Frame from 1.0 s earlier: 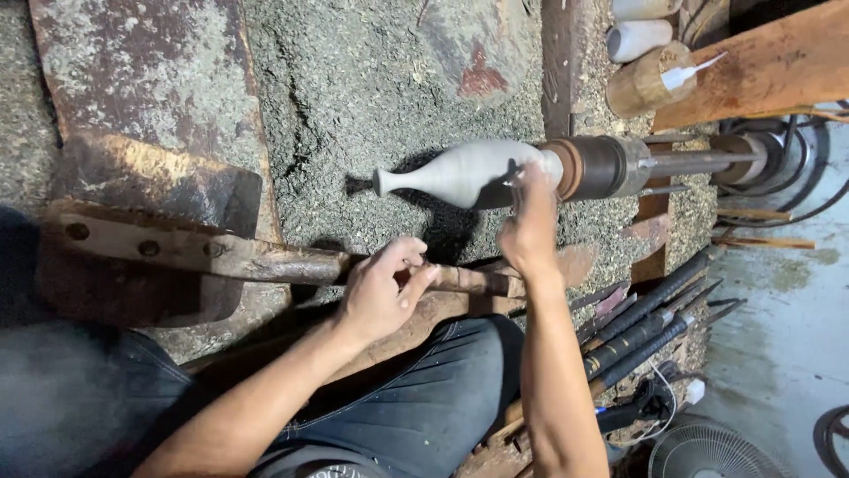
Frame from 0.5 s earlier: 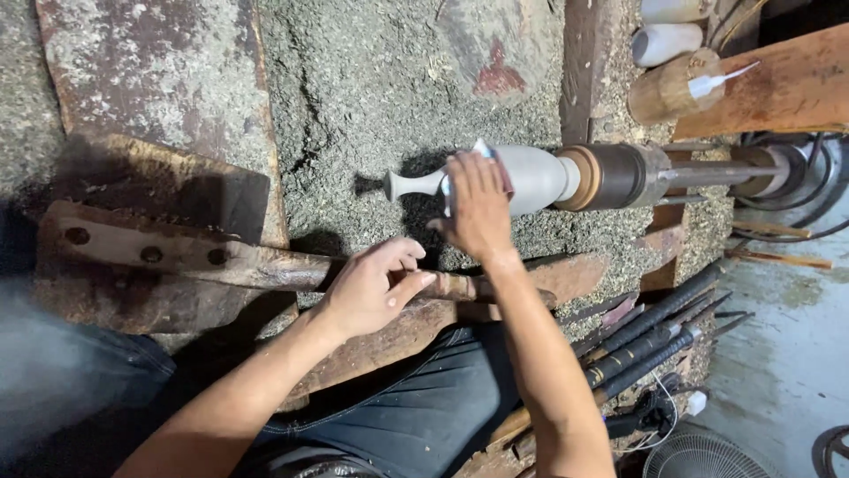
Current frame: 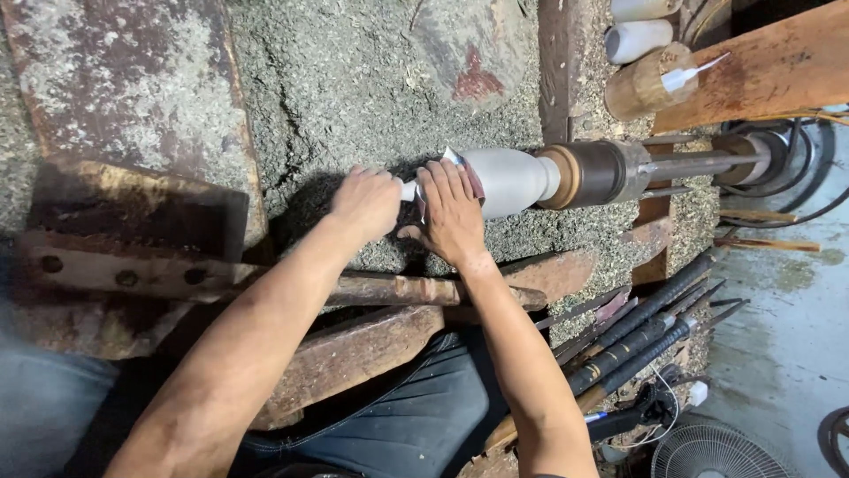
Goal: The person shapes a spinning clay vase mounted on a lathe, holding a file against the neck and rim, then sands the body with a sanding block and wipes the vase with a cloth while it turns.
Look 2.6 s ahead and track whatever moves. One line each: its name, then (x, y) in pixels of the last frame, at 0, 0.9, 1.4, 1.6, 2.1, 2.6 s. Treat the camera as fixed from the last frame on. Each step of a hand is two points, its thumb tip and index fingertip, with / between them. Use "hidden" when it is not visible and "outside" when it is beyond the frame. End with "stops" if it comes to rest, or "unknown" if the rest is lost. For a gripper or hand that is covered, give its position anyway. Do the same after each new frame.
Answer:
folded piece of sandpaper: (454, 179) (531, 179) (403, 183) (395, 184) (447, 173) (513, 141)
left hand: (384, 206)/(388, 196) (371, 212)/(381, 202) (345, 200)/(354, 185) (328, 190)/(342, 157) (363, 196)/(364, 167) (363, 221)/(357, 194)
right hand: (401, 233)/(423, 168) (485, 192)/(519, 155) (387, 238)/(377, 169) (383, 241)/(367, 167) (391, 228)/(421, 164) (498, 146)/(496, 129)

